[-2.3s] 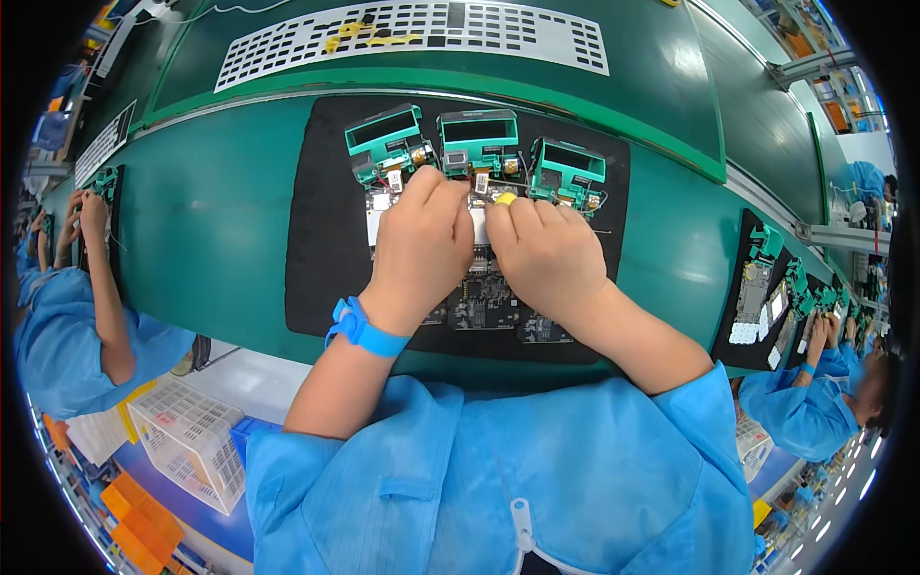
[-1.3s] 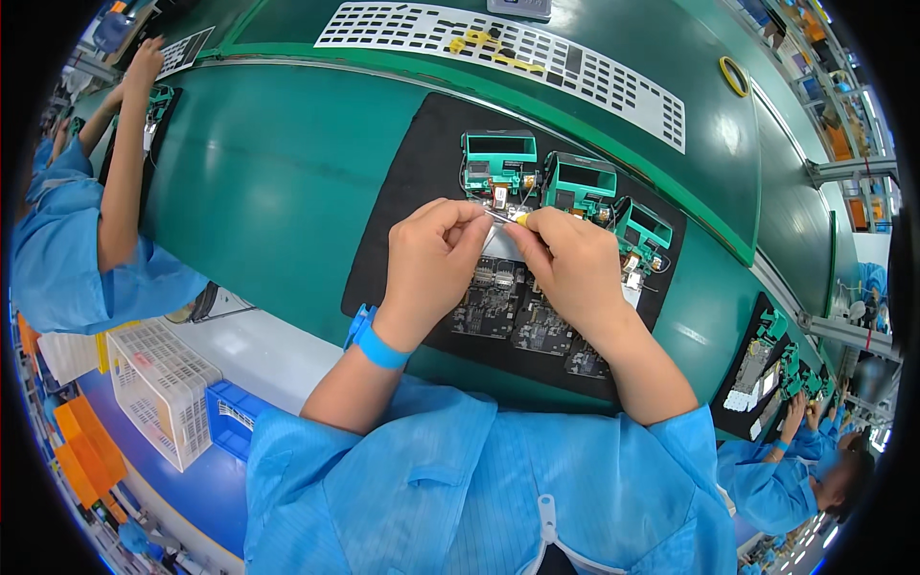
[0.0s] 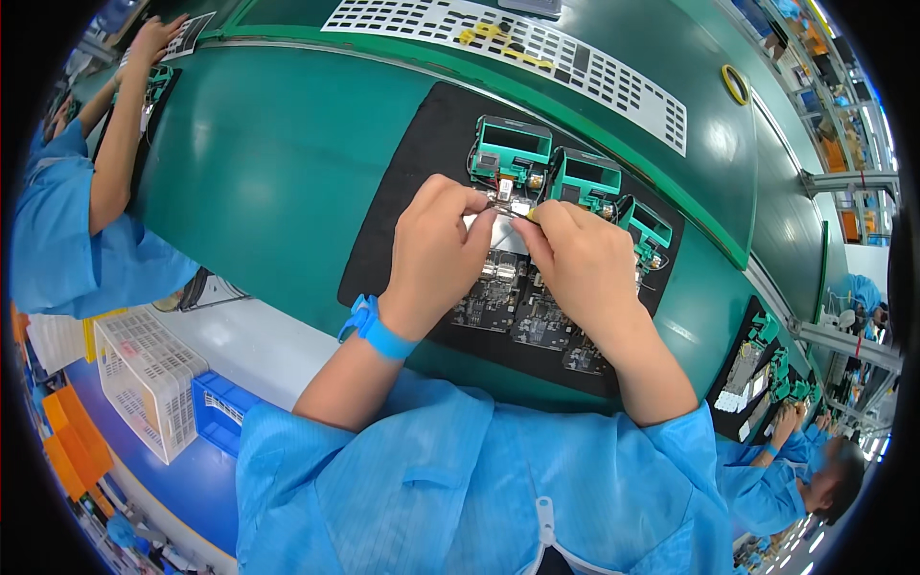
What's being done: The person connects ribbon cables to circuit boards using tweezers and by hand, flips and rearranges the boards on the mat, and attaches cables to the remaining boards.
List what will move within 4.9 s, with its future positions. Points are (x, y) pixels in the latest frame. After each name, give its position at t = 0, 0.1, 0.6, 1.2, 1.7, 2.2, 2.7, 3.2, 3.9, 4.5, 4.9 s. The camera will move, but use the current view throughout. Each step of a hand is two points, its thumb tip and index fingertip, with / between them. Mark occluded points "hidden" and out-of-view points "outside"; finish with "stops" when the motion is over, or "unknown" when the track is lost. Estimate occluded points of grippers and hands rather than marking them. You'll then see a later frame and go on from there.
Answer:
metal tweezers: (515, 214) (513, 215) (510, 216) (506, 199) (503, 202) (510, 205) hidden hidden (743, 239) (731, 300) (723, 328)
circuit board with green housing: (500, 230) (500, 230) (500, 230) (500, 230) (500, 230) (495, 224) (473, 188) (730, 329) stops
circuit board with green housing: (563, 252) (563, 252) (563, 252) (563, 252) (563, 252) (563, 252) (563, 252) (561, 230) (728, 346) stops
circuit board with green housing: (632, 266) (632, 266) (632, 266) (632, 266) (632, 266) (632, 266) (632, 266) (632, 266) (665, 248) (753, 352) (753, 352)
black work mat: (510, 244) (510, 244) (510, 244) (510, 244) (510, 244) (510, 244) (510, 244) (510, 244) (510, 244) (514, 248) (570, 289)
black work mat: (144, 129) (144, 129) (144, 129) (144, 129) (144, 129) (144, 129) (144, 129) (144, 129) (144, 129) (218, 156) (318, 202)
left hand: (486, 216)/(479, 207) (487, 218)/(479, 209) (485, 215)/(479, 207) (474, 211)/(475, 191) (474, 210)/(483, 185) (476, 233)/(477, 193) (449, 278)/(472, 245) (533, 311)/(564, 276) (611, 352)/(663, 340) (155, 135)/(137, 141) (222, 161)/(191, 148)
right hand: (519, 226)/(550, 237) (516, 226)/(546, 235) (514, 227)/(542, 236) (516, 210)/(541, 223) (515, 215)/(534, 223) (515, 221)/(529, 218) (496, 124)/(510, 82) (577, 157)/(603, 109) (702, 228)/(711, 192) (652, 303)/(656, 296) (697, 325)/(706, 313)

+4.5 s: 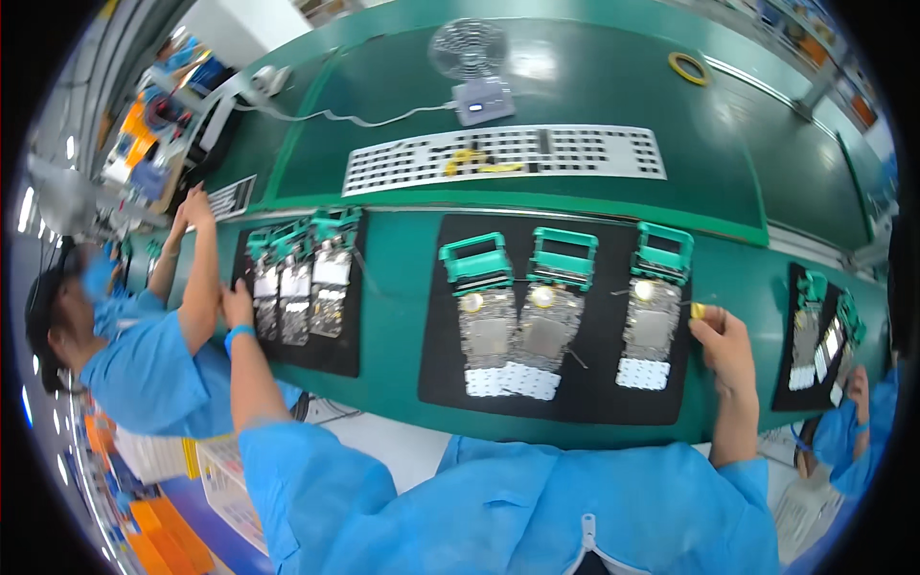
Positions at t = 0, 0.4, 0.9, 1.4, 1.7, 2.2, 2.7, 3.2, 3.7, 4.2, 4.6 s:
metal tweezers: (765, 290) (772, 318) (733, 304) (677, 286) (672, 286) (670, 277) (674, 286) (679, 296) (620, 291) stops
black work mat: (561, 319) (621, 338) (753, 350) (757, 342) stops
black work mat: (299, 290) (396, 318) (558, 312) stops
left hand: (237, 278)/(220, 283) (307, 299)/(278, 290) (545, 312)/(541, 284) (662, 285)/(652, 284) (658, 285)/(650, 284) (650, 283)/(650, 271) (653, 282)/(653, 273) (622, 314)/(610, 297) (603, 297)/(597, 295) (596, 298)/(594, 294) (597, 299)/(594, 280)
right hand: (692, 325)/(695, 318) (746, 327)/(753, 311) (799, 305)/(801, 301) (683, 297)/(693, 298) (675, 295)/(687, 298) (671, 287)/(690, 297) (674, 291)/(686, 294) (674, 306)/(689, 296) (627, 301)/(647, 304) (621, 301)/(636, 297) (618, 294)/(639, 305)

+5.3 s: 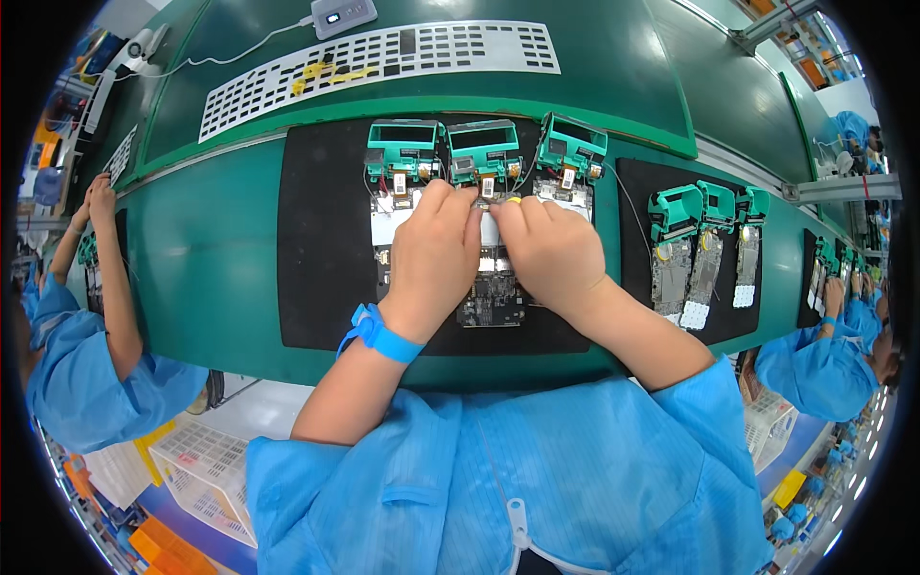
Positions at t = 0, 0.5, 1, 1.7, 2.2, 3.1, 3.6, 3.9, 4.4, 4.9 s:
metal tweezers: (492, 203) (416, 195) (400, 200) (409, 192) (411, 192) (372, 168) (390, 128) (444, 129) (521, 137) (612, 127)
circuit board with green housing: (397, 213) (397, 213) (397, 213) (397, 213) (397, 213) (413, 222) (357, 216) stops
circuit board with green housing: (487, 224) (487, 224) (487, 224) (487, 224) (487, 224) (487, 224) (489, 249) (469, 232) (432, 220) (432, 220)
circuit board with green housing: (565, 204) (565, 204) (565, 204) (565, 204) (565, 204) (565, 204) (565, 204) (565, 204) (563, 233) (585, 204)
left hand: (476, 213)/(474, 195) (395, 201)/(384, 202) (393, 204)/(388, 202) (396, 206)/(388, 185) (391, 199)/(391, 189) (426, 291)/(374, 226) (418, 291)/(408, 250) (467, 286)/(428, 219) (555, 300)/(550, 231) (542, 271)/(578, 235)
right hand: (504, 223)/(518, 228) (439, 209)/(464, 207) (415, 209)/(437, 206) (418, 204)/(450, 209) (420, 201)/(449, 205) (368, 192)/(407, 157) (421, 137)/(430, 92) (430, 143)/(435, 92) (540, 151)/(562, 129) (597, 127)/(612, 92)

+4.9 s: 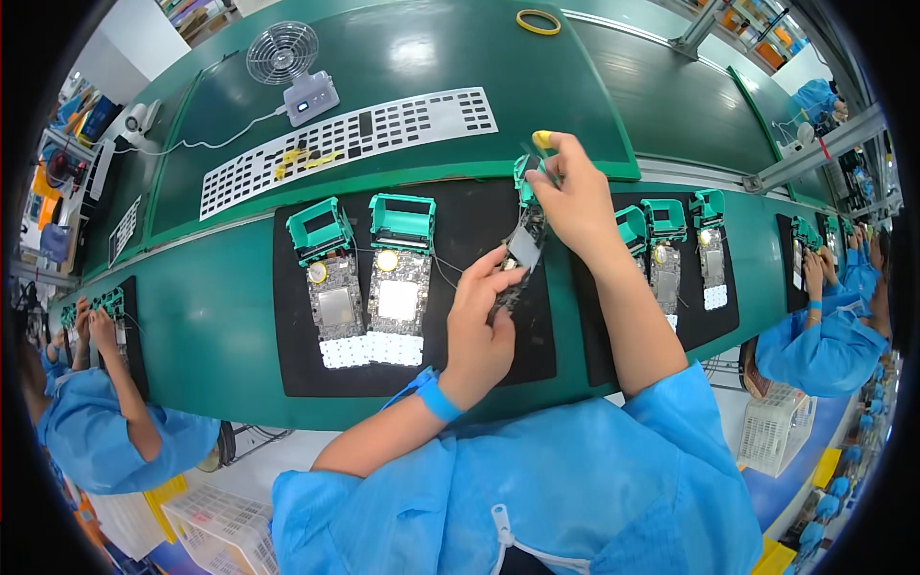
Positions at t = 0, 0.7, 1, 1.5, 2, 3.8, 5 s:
metal tweezers: (546, 170) (539, 267) (517, 256) (521, 266) (522, 267) hidden hidden
circuit board with green housing: (398, 280) (398, 280) (398, 280) (398, 280) (398, 280) (549, 280) (548, 283)
circuit board with green housing: (525, 244) (502, 275) (504, 271) (503, 274) (505, 275) (703, 268) (703, 268)
black work mat: (414, 287) (414, 287) (414, 287) (414, 287) (414, 287) (568, 287) (547, 309)
left hand: (499, 311)/(523, 273) (498, 266)/(499, 254) (496, 263)/(495, 249) (505, 265)/(503, 261) (501, 273)/(503, 273) (361, 285)/(350, 267) (190, 292)/(167, 287)
right hand: (532, 173)/(542, 138) (548, 277)/(567, 279) (526, 266)/(544, 267) (533, 273)/(549, 280) (531, 273)/(546, 281) (533, 312)/(547, 315) (376, 271)/(381, 262)

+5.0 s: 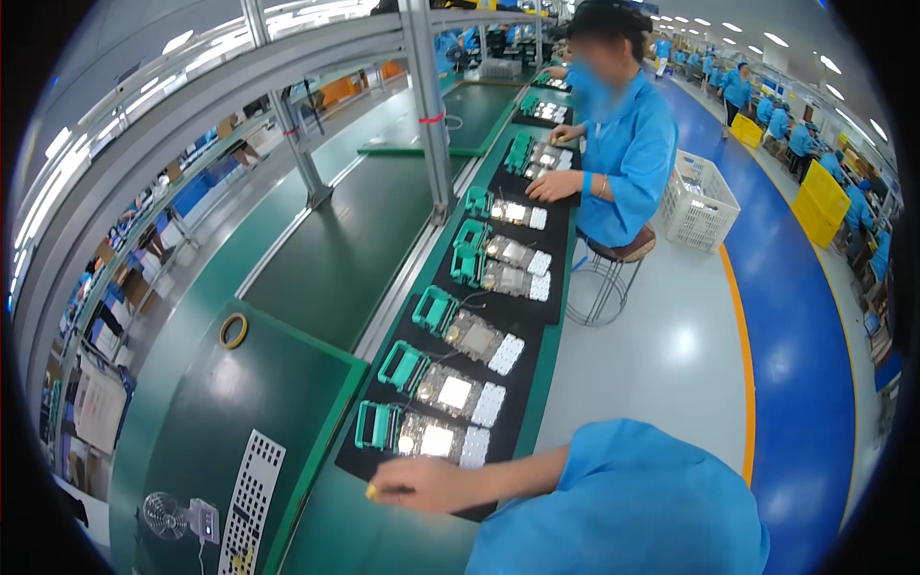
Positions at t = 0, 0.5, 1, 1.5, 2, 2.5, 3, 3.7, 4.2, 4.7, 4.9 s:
metal tweezers: hidden (620, 490) (448, 466) (446, 378) (449, 375) (436, 337) (440, 355) (411, 434) (398, 434) stops
black work mat: hidden hidden hidden hidden hidden outside (416, 488) stops
right hand: (381, 501)/(376, 494) outside (409, 537)/(345, 501) (458, 375)/(426, 372) (461, 371)/(435, 368) (435, 349)/(423, 340) (440, 384)/(418, 356) (417, 430)/(424, 416) (406, 430)/(417, 414) (404, 427)/(412, 411) (402, 427)/(411, 409)

